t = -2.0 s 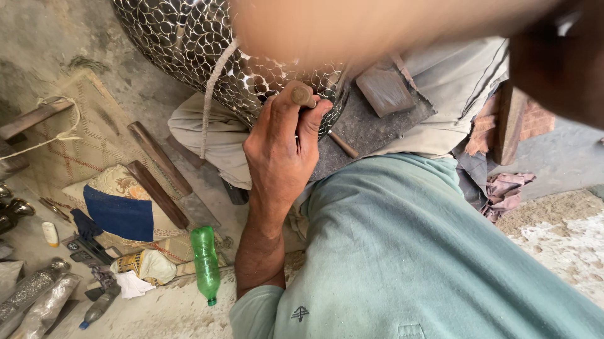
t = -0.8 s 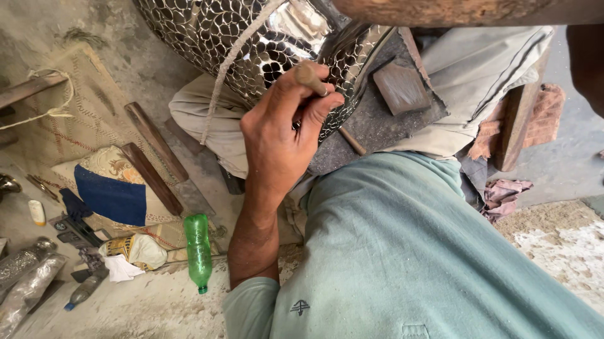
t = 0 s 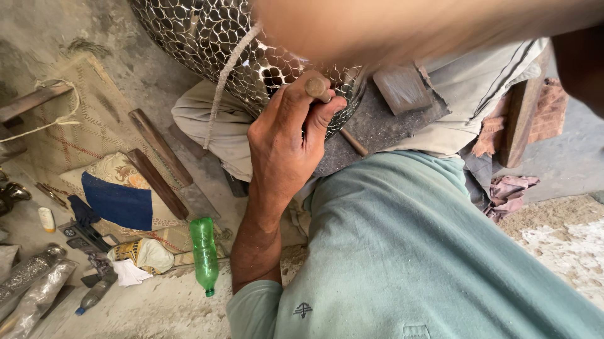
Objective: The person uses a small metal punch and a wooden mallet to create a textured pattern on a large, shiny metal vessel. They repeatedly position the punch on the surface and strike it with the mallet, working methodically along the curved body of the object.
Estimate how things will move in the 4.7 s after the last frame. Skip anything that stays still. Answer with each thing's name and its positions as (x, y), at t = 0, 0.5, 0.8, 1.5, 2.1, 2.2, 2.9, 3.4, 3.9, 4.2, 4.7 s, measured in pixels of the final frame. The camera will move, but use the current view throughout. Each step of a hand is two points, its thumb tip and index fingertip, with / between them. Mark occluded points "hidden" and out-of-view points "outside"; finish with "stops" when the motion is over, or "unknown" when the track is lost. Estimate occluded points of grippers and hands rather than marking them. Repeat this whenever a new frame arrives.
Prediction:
small metal punch: (319, 90) (327, 89) (332, 87) (344, 81) (342, 90) (351, 76) (344, 90) (358, 80) (366, 78) (364, 82) (352, 72)
wooden mallet: (415, 26) (496, 8) (446, 40) outside (478, 22) outside (475, 26) outside (555, 20) (503, 37) (529, 49)
left hand: (342, 105)/(325, 78) (346, 106)/(329, 75) (348, 106)/(333, 76) (356, 103)/(340, 65) (356, 104)/(340, 66) (356, 105)/(342, 65) (356, 106)/(347, 72) (358, 108)/(350, 67) (356, 105)/(357, 70) (360, 106)/(365, 62) (359, 95)/(358, 51)
right hand: (528, 39)/(524, 4) (530, 39)/(528, 4) (531, 40)/(529, 7) (545, 32)/outside (547, 33)/outside (547, 33)/outside (548, 43)/(554, 8) (550, 49)/(557, 16) (552, 52)/(562, 19) (555, 52)/(565, 18) (549, 60)/(562, 28)

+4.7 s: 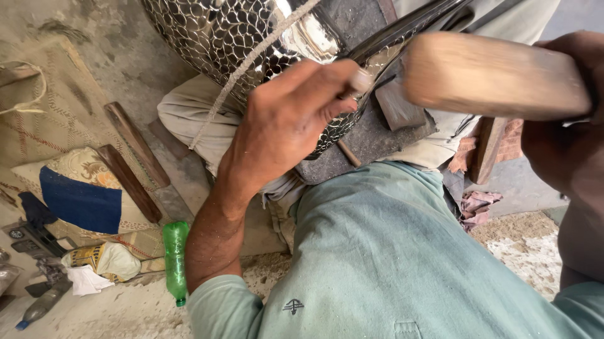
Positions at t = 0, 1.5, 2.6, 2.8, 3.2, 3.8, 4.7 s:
small metal punch: (355, 85) (360, 76) (370, 81) (373, 79) (371, 81) (288, 56) (366, 86)
wooden mallet: (500, 77) (545, 53) (535, 55) (552, 41) (466, 48) (517, 69) (462, 71)
left hand: (358, 106)/(364, 66) (348, 103)/(358, 67) (347, 106)/(364, 72) (345, 103)/(366, 70) (343, 100)/(366, 69) (323, 92)/(308, 63) (356, 112)/(366, 74)
right hand: (516, 88)/(527, 63) (486, 76)/(501, 49) (489, 56)/(502, 27) (496, 66)/(514, 31) (484, 76)/(512, 37) (483, 114)/(522, 69) (515, 96)/(542, 54)

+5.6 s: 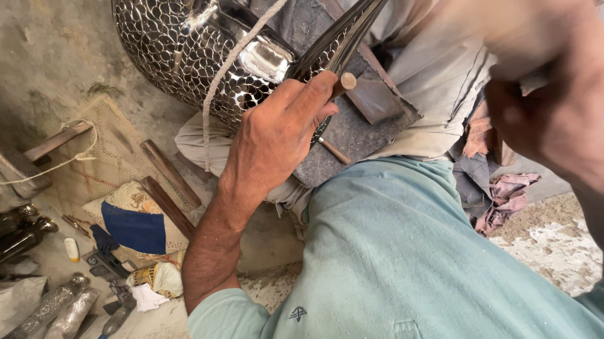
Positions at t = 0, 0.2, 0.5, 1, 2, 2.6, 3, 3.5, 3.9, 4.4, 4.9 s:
small metal punch: (343, 85) (345, 85) (338, 92) (346, 87) (315, 77) (344, 87) (342, 91) (342, 92) (332, 96) (296, 80) (298, 84)
wooden mallet: (510, 38) (548, 46) (435, 64) (461, 44) (510, 41) (565, 34) (500, 34) (447, 60) (438, 72) (515, 46) (507, 23)
left hand: (336, 114)/(336, 75) (337, 113)/(337, 76) (339, 114)/(340, 77) (338, 115)/(340, 76) (336, 103)/(325, 63) (341, 115)/(338, 75) (340, 116)/(340, 75) (337, 115)/(343, 72) (331, 111)/(332, 74) (321, 105)/(304, 66) (320, 106)/(302, 72)
right hand: (506, 72)/(504, 39) (511, 55)/(512, 18) (506, 62)/(504, 17) (505, 77)/(528, 16) (514, 77)/(539, 26) (496, 70)/(511, 38) (509, 72)/(513, 40) (525, 81)/(523, 21) (509, 88)/(508, 35) (485, 77)/(492, 40) (479, 54)/(491, 35)

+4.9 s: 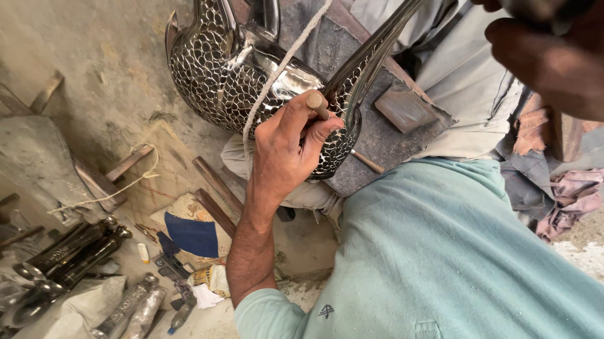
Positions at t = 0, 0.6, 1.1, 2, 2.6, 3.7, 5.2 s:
small metal punch: (319, 106) (317, 110) (326, 119) (331, 117) (335, 109) (339, 111) (339, 120)
wooden mallet: (543, 11) (397, 25) (403, 68) (426, 55) (469, 20) (534, 12) (446, 66)
left hand: (340, 124)/(321, 97) (339, 125)/(323, 99) (341, 128)/(328, 102) (347, 128)/(337, 103) (348, 129)/(340, 96) (348, 129)/(340, 89) (347, 131)/(347, 101)
right hand: (513, 47)/(525, 26) (513, 39)/(514, 32) (507, 44)/(505, 42) (511, 56)/(495, 29) (538, 41)/(503, 5) (557, 39)/outside (548, 66)/(518, 3)

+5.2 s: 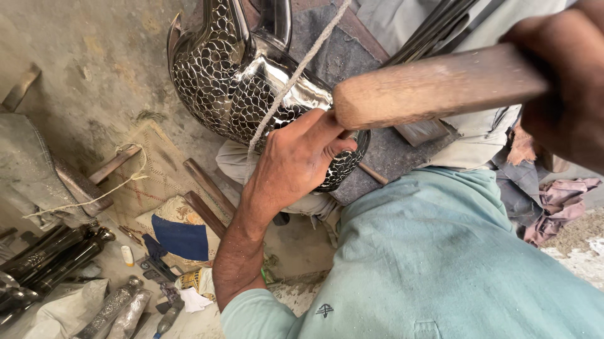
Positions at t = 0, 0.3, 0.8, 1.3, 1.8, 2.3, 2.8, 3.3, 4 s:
small metal punch: (343, 134) (353, 123) (307, 145) (237, 198) (261, 191) (350, 133) (351, 141) (351, 144) (348, 137)
wooden mallet: (444, 87) (470, 84) (502, 60) (561, 47) (567, 35) (603, 66) (474, 83) (470, 98) (462, 91)
left hand: (350, 143)/(352, 117) (351, 142)/(355, 111) (324, 153)/(318, 136) (250, 197)/(230, 189) (294, 186)/(266, 179) (365, 144)/(346, 124) (364, 146)/(348, 126) (363, 149)/(352, 131) (359, 152)/(347, 130)
right hand: (534, 92)/(510, 35) (537, 92)/(514, 38) (549, 94)/(537, 44) (516, 80)/(547, 44) (522, 74)/(538, 46) (557, 102)/(598, 50) (556, 124)/(569, 77) (543, 123)/(547, 86) (536, 109)/(536, 81)

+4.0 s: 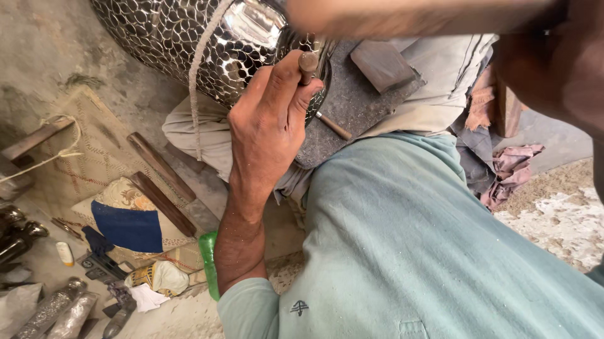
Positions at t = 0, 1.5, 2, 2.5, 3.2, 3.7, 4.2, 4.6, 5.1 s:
small metal punch: (308, 67) outside outside outside (287, 2) (285, 9) (288, 19) stops
wooden mallet: (429, 17) outside outside outside outside outside outside outside outside
left hand: (320, 87)/(306, 57) (320, 18)/outside (312, 22)/outside (310, 31)/(289, 11) (309, 38)/(293, 19) (309, 39)/(290, 25) (309, 45)/(292, 36) (309, 48)/(293, 38) (308, 51)/(293, 38)
right hand: (503, 32)/outside outside outside outside outside outside outside outside outside

